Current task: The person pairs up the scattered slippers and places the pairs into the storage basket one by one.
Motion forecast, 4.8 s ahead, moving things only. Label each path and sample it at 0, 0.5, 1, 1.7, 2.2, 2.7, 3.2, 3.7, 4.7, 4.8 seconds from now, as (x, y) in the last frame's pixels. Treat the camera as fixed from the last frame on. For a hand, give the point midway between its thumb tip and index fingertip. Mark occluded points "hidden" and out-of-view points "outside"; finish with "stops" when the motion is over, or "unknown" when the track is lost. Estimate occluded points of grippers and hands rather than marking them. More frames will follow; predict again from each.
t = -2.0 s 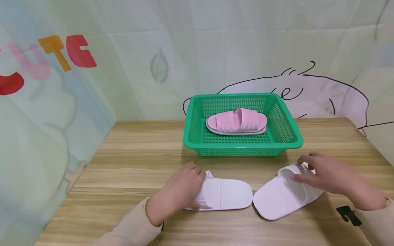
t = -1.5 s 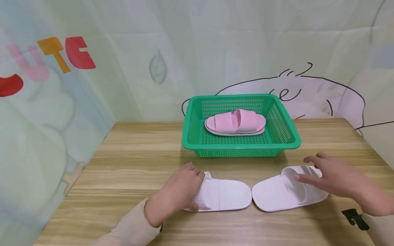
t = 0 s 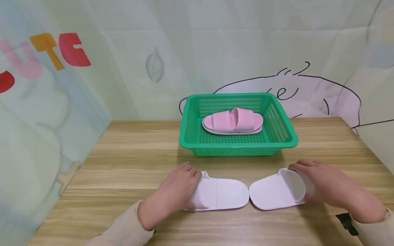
white slide slipper: (211, 193) (210, 193) (211, 193) (224, 189) (233, 192) (237, 193) stops
white slide slipper: (287, 190) (286, 189) (287, 189) (287, 189) (290, 192) (285, 193) (279, 194) (271, 195) (265, 196) (265, 196)
left hand: (189, 191) (190, 189) (191, 186) (204, 185) (211, 187) (217, 187) (219, 187) (222, 188) (229, 189) (230, 189)
right hand: (284, 186) (285, 184) (285, 184) (279, 187) (272, 189) (265, 191) (258, 191) (252, 192) (244, 195) (243, 195)

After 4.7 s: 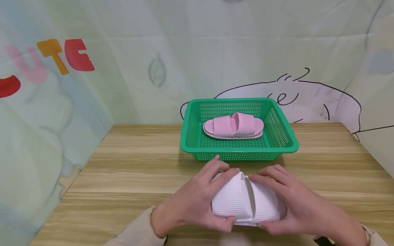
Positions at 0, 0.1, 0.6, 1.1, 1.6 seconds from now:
white slide slipper: (236, 199) (237, 199) (239, 196) (251, 188) (263, 169)
white slide slipper: (265, 202) (265, 202) (269, 200) (285, 195) (300, 178)
left hand: (230, 194) (230, 194) (231, 191) (212, 181) (200, 172)
right hand: (244, 200) (244, 201) (247, 198) (263, 192) (278, 175)

